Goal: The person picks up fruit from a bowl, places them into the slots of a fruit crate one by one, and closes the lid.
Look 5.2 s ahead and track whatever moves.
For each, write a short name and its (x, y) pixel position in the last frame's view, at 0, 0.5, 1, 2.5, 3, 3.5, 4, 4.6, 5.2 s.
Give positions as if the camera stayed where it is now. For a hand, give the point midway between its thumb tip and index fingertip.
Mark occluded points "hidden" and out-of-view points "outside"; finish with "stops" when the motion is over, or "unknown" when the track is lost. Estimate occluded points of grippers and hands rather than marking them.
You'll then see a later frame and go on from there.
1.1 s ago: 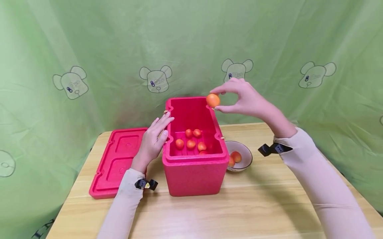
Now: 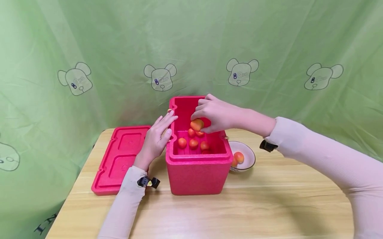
small orange fruit: (197, 125) (195, 152) stops
small orange fruit: (239, 157) (239, 157) (239, 157) (239, 157) (239, 157) (239, 158) (237, 157) (236, 153) (237, 132)
right hand: (207, 126) (206, 127) (209, 124) (247, 141) (241, 156) (240, 162) (240, 161) (239, 154) (246, 133)

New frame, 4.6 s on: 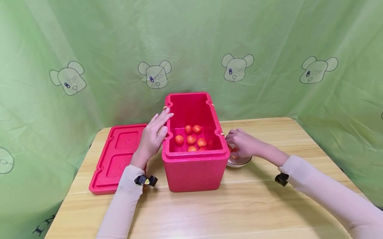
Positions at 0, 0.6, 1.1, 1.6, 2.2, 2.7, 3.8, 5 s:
small orange fruit: (232, 149) (233, 128) (231, 109) (212, 104) (190, 119) (191, 125) (178, 144) (178, 144)
right hand: (236, 150) (242, 129) (241, 111) (223, 106) (200, 119) (200, 126) (199, 128) (238, 118)

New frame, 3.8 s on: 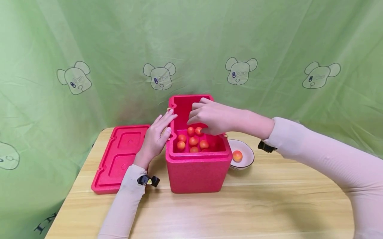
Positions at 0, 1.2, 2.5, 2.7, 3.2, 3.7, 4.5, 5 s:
small orange fruit: (237, 156) (237, 156) (237, 155) (236, 154) (234, 153) (233, 150) (234, 131) (234, 112)
right hand: (203, 130) (242, 120) (244, 152) (244, 153) (239, 155) (237, 154) (242, 133) (242, 114)

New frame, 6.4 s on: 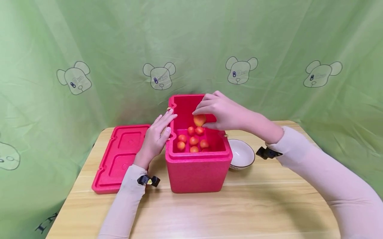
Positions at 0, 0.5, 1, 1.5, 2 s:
small orange fruit: (200, 120) (199, 128) (199, 131) (201, 136) (201, 136)
right hand: (209, 122) (208, 129) stops

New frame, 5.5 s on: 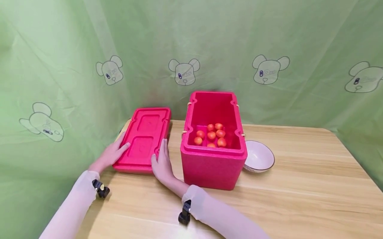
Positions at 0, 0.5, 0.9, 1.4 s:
red foam crate lid: (145, 137) (140, 117) (139, 92) (163, 63)
left hand: (138, 136) (129, 120) (124, 102) (142, 79)
right hand: (169, 145) (164, 134) (170, 116) (209, 90)

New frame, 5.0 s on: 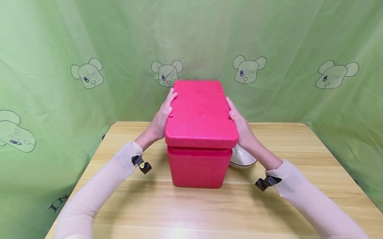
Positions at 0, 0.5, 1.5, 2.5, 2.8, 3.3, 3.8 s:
left hand: (184, 100) (184, 106) (187, 111) (186, 113) (186, 113) (186, 108) (188, 102)
right hand: (237, 103) (235, 107) (233, 112) (233, 114) (234, 114) (230, 109) (229, 102)

